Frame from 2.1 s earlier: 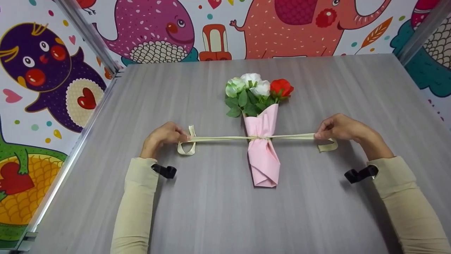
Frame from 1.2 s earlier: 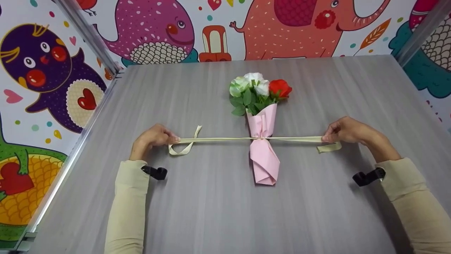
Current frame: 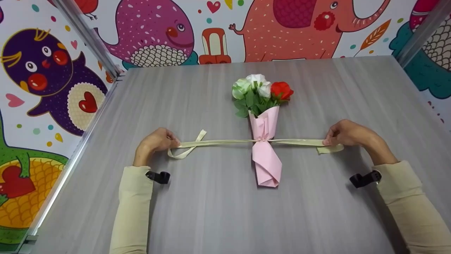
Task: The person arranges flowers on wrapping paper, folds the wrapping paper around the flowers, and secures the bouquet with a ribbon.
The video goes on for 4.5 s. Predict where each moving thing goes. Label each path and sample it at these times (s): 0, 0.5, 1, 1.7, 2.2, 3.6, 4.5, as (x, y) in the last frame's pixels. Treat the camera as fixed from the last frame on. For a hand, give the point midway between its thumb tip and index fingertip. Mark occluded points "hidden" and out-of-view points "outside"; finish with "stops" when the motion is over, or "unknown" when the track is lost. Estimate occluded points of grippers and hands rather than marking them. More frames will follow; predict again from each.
left hand: (177, 147) (208, 138) (231, 144) (239, 142) (246, 136) (247, 144) (249, 147)
right hand: (325, 146) (315, 139) (303, 145) (299, 148) (296, 138) (272, 118) (263, 125)

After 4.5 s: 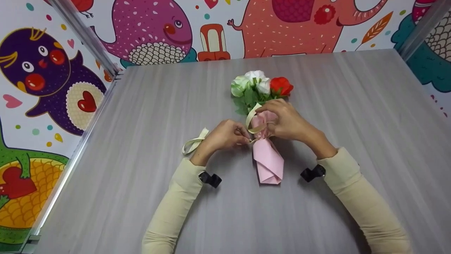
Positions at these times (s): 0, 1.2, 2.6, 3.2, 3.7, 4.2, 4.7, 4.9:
left hand: (248, 145) (247, 124) (223, 142) (259, 163) (263, 156) (257, 132) stops
right hand: (263, 122) (254, 137) (257, 130) (256, 129) (257, 129) (256, 128) (263, 126) (271, 142)

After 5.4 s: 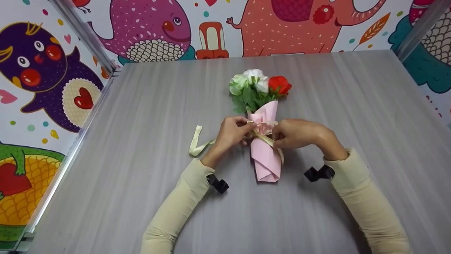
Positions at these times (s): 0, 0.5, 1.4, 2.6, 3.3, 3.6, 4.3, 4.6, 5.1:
left hand: (254, 128) (252, 128) (247, 130) (261, 137) (259, 135) (259, 132) (257, 133) (257, 131) (259, 128)
right hand: (277, 150) (296, 150) (310, 146) (302, 136) (294, 126) (271, 127) (262, 136) (265, 136) (262, 132)

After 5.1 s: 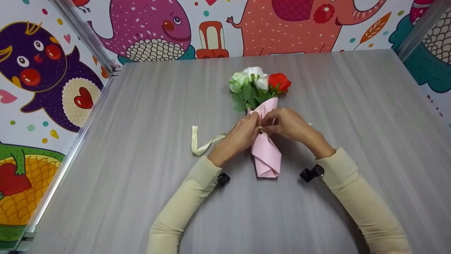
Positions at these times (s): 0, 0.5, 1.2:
left hand: (259, 128) (259, 131) (250, 131)
right hand: (263, 132) (264, 132) (280, 126)

